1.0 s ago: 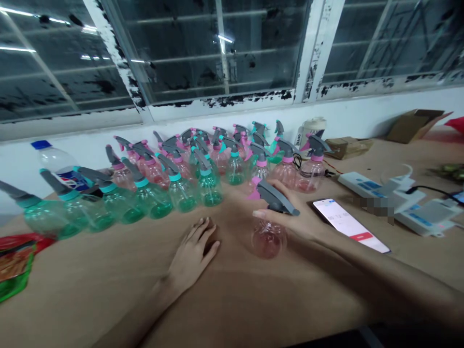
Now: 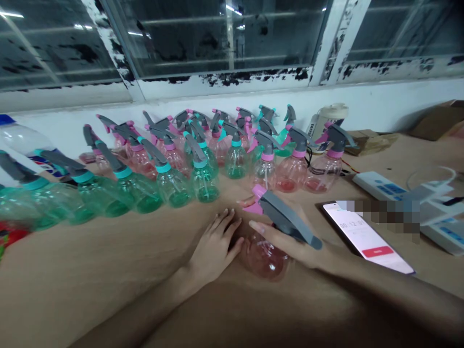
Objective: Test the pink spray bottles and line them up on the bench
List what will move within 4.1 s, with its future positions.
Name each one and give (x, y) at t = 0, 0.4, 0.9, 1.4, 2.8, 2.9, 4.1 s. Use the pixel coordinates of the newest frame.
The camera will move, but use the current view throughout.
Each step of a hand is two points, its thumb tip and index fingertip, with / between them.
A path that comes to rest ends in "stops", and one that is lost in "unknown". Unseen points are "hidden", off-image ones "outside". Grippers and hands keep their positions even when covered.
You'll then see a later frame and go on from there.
pink spray bottle with grey trigger head: (273, 240) (271, 244) (272, 246) (272, 247) stops

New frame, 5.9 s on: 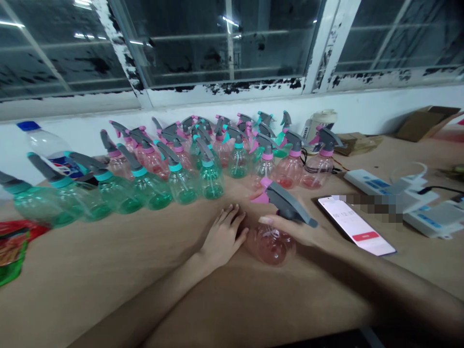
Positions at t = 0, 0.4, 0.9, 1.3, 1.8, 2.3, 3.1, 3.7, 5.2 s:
pink spray bottle with grey trigger head: (274, 229) (277, 229) (279, 229) (265, 203) (239, 177) (237, 171) stops
pink spray bottle with grey trigger head: (265, 165) (265, 165) (265, 165) (265, 165) (265, 165) (265, 165) (264, 166) (298, 213) hidden
left hand: (246, 230)/(244, 214) (246, 230)/(244, 214) (246, 230)/(245, 214) (233, 221)/(237, 217) (235, 225)/(237, 224) (235, 226)/(238, 223) (235, 225)/(238, 223) (235, 224)/(238, 221) (240, 228)/(241, 214)
right hand: (259, 218)/(257, 205) (267, 234)/(262, 195) (285, 262)/(292, 227) (263, 227)/(271, 202) (234, 192)/(250, 178) (237, 187)/(250, 168) (260, 164)/(269, 160) (293, 226)/(303, 205) unknown

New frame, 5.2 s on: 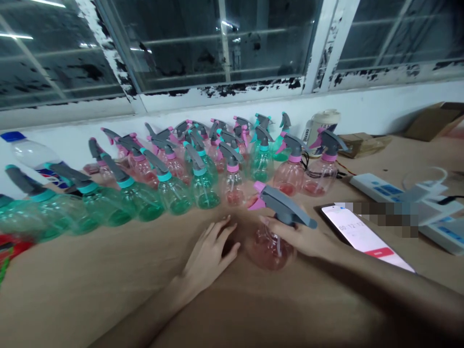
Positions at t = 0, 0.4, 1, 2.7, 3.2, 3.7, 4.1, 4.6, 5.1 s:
pink spray bottle with grey trigger head: hidden (272, 226) (274, 228) (275, 236) (275, 236) (272, 238) (276, 238) (272, 236) (280, 232)

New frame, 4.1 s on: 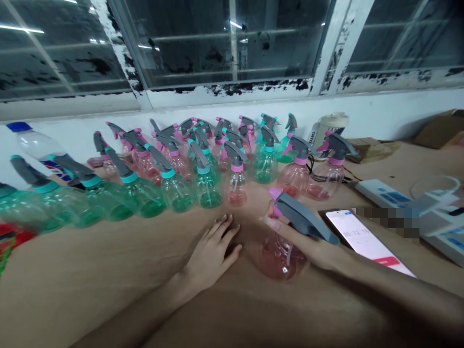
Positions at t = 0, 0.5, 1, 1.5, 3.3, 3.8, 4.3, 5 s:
pink spray bottle with grey trigger head: (283, 242) (280, 239) (287, 235) (287, 236) (284, 242) (291, 244) (297, 218) (266, 176)
right hand: (269, 220)/(271, 225) (270, 219)/(286, 231) (267, 220)/(270, 220) (270, 220)/(280, 231) (269, 237)/(270, 226) (286, 253)/(287, 225) (295, 220)/(295, 208) (264, 174)/(273, 166)

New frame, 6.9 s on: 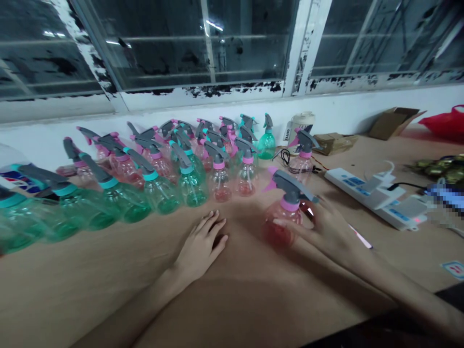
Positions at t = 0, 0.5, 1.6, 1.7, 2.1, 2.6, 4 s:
pink spray bottle with grey trigger head: (286, 213) (278, 220) (247, 223) stops
right hand: (282, 221)/(291, 204) (262, 204)/(264, 204) (232, 213)/(242, 215) (235, 212)/(247, 216) (237, 207)/(239, 205) (238, 207)/(241, 207) (232, 222)/(235, 210)

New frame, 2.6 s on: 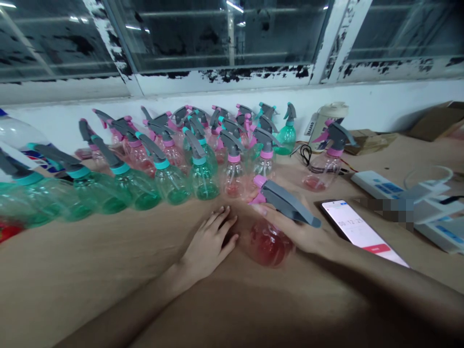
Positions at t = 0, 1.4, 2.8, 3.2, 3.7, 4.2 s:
pink spray bottle with grey trigger head: (273, 229) (271, 230) (270, 229) (271, 231) (270, 231) (271, 249)
right hand: (257, 207)/(259, 208) (249, 223)/(252, 210) (250, 213)/(266, 218) (249, 213)/(257, 216) (254, 232)/(270, 225) (247, 231)/(252, 223)

